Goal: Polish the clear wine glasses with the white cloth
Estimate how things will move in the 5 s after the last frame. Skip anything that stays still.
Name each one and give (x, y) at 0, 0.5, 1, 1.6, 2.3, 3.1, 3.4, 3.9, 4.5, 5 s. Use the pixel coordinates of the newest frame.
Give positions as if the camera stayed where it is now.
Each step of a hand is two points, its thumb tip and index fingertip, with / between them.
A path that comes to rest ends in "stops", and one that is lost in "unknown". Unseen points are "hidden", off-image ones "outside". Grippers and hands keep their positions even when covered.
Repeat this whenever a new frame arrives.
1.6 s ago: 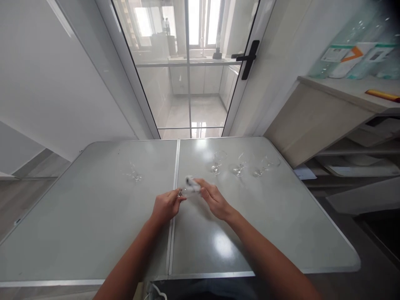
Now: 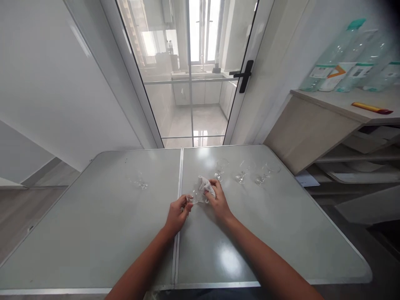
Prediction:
white cloth: (206, 187) (199, 192) (200, 187) (195, 196) (198, 199) (204, 210) (198, 196) (199, 194) (208, 186) (207, 192)
clear wine glass: (199, 193) (199, 196) (198, 205) (185, 196) (188, 201) (187, 198) (186, 195) (190, 198) (187, 192) (191, 201)
left hand: (192, 203)/(193, 200) (194, 204)/(193, 211) (198, 206)/(194, 193) (192, 202)/(182, 187) (195, 209)/(189, 189) (180, 206)/(184, 187) (186, 199)/(182, 186) (192, 205)/(186, 188) (188, 200)/(179, 186) (194, 210)/(185, 195)
right hand: (205, 189)/(202, 189) (208, 195)/(201, 192) (207, 191)/(204, 191) (199, 202)/(195, 199) (201, 199)/(200, 200) (203, 206)/(198, 207) (201, 206)/(198, 207) (197, 200)/(194, 200) (209, 193)/(206, 190) (204, 190)/(209, 188)

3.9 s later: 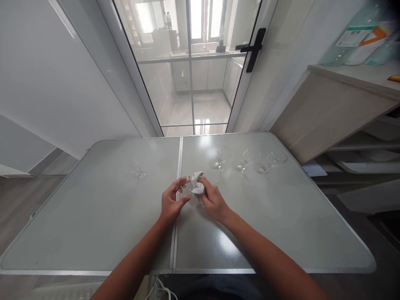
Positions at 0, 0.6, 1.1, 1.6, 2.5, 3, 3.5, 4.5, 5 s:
white cloth: (198, 184) (207, 176) (206, 183) hidden hidden hidden hidden (249, 239) (228, 192)
clear wine glass: (186, 189) (184, 183) (188, 193) (201, 198) (194, 186) (195, 185) (233, 182) (258, 192) (258, 192)
clear wine glass: (137, 171) (137, 171) (137, 171) (137, 171) (137, 171) (137, 171) (137, 171) (132, 172) (191, 184)
left hand: (189, 195)/(183, 178) (185, 191)/(176, 176) (192, 201)/(182, 185) (195, 205)/(192, 192) (190, 190)/(181, 173) (192, 191)/(184, 173) (174, 186)/(173, 178) (142, 171)/(123, 169) (197, 190)/(190, 177)
right hand: (195, 191)/(192, 191) (208, 184)/(204, 181) (203, 180)/(209, 178) unknown

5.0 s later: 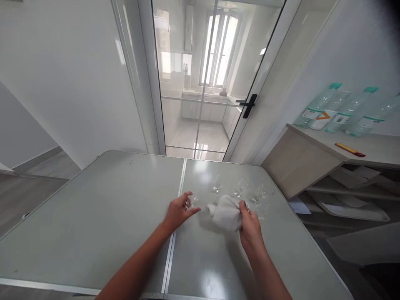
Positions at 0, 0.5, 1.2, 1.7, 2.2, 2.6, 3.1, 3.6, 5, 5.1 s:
white cloth: (226, 213) (203, 217) (209, 230) (205, 237) (207, 238) (209, 239) (210, 233) (206, 222) (204, 205) (209, 201)
clear wine glass: (192, 203) (199, 218) (203, 227) (200, 235) (196, 241) (203, 236) (204, 232) (194, 232) (199, 205) (202, 202)
left hand: (199, 208)/(193, 195) (200, 229)/(200, 211) (201, 243)/(204, 220) (199, 252)/(205, 227) (190, 261)/(192, 246) (202, 252)/(203, 239) (202, 248)/(203, 234) (201, 230)/(196, 239) (198, 214)/(197, 203) (199, 212)/(199, 195)
right hand: (241, 199)/(234, 206) (210, 222)/(207, 201) (215, 241)/(213, 208) (210, 266)/(202, 218) unknown

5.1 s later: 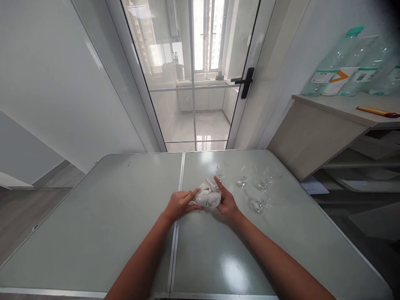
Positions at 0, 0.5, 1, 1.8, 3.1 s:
white cloth: (209, 196) (204, 199) (215, 209) (203, 202) (209, 194)
left hand: (201, 208)/(198, 190) (198, 198)/(198, 182) (200, 207)/(206, 195) (203, 203)/(203, 196) (202, 196)/(207, 197)
right hand: (211, 201)/(214, 179) (216, 193)/(222, 185) (216, 188)/(212, 188) (210, 203)/(201, 198) (212, 198)/(212, 183)

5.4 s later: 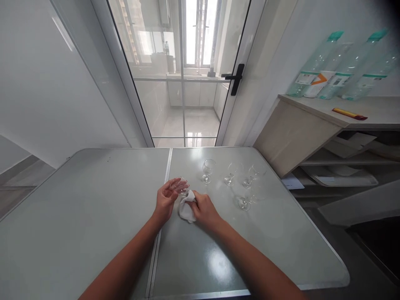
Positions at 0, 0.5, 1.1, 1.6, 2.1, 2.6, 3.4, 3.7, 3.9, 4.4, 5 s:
white cloth: (187, 208) (184, 212) (187, 208) (183, 211) (197, 192) (197, 196) (197, 196) (199, 196) (206, 198) (190, 216) (200, 214)
clear wine glass: (181, 189) (183, 191) (179, 191) (174, 187) (171, 184) (182, 193) (179, 191) (184, 196) (187, 197) (183, 188) (210, 187)
left hand: (177, 192)/(180, 180) (182, 198)/(185, 182) (178, 195)/(179, 179) (171, 184)/(173, 177) (165, 181)/(168, 175) (186, 202)/(179, 184) (183, 200)/(174, 182) (187, 204)/(180, 186) (189, 205)/(181, 187) (187, 195)/(178, 180) (190, 195)/(189, 183)
right hand: (187, 201)/(188, 204) (184, 205)/(185, 202) (194, 201)/(188, 203) (185, 209)/(179, 193) (198, 194)/(193, 191) (192, 193)/(195, 190) (202, 187)/(196, 185) (197, 189)/(196, 189) (197, 190)/(204, 195) (195, 218)/(182, 201) (210, 215)/(203, 195)

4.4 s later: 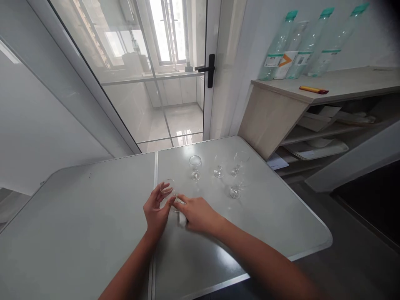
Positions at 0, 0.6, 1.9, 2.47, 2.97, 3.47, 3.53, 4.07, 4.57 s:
white cloth: (182, 217) (194, 213) (267, 177) (246, 170) (246, 174) (198, 195) (190, 198) (131, 193) (128, 190)
clear wine glass: (236, 189) (236, 189) (236, 189) (233, 184) (235, 186) (197, 206) (190, 209) (128, 200) (121, 201)
clear wine glass: (169, 192) (198, 184) (206, 185) (203, 181) (130, 205) (74, 228) (75, 227) (83, 220) (81, 220)
clear wine glass: (195, 167) (195, 167) (195, 167) (195, 165) (128, 189) (91, 208) (92, 207) (100, 198) (99, 197)
clear wine glass: (238, 164) (238, 164) (238, 164) (237, 167) (238, 175) (193, 197) (186, 201) (125, 190) (118, 190)
left hand: (175, 198)/(164, 184) (179, 197)/(176, 185) (209, 175)/(204, 169) (203, 171)/(200, 175) (129, 190)/(131, 197) (74, 215)/(81, 214) (75, 215)/(83, 212) (82, 208)/(88, 204) (78, 208)/(79, 208)
right hand: (187, 219)/(172, 205) (203, 212)/(194, 193) (257, 175)/(254, 172) (246, 174)/(248, 175) (248, 175)/(249, 179) unknown

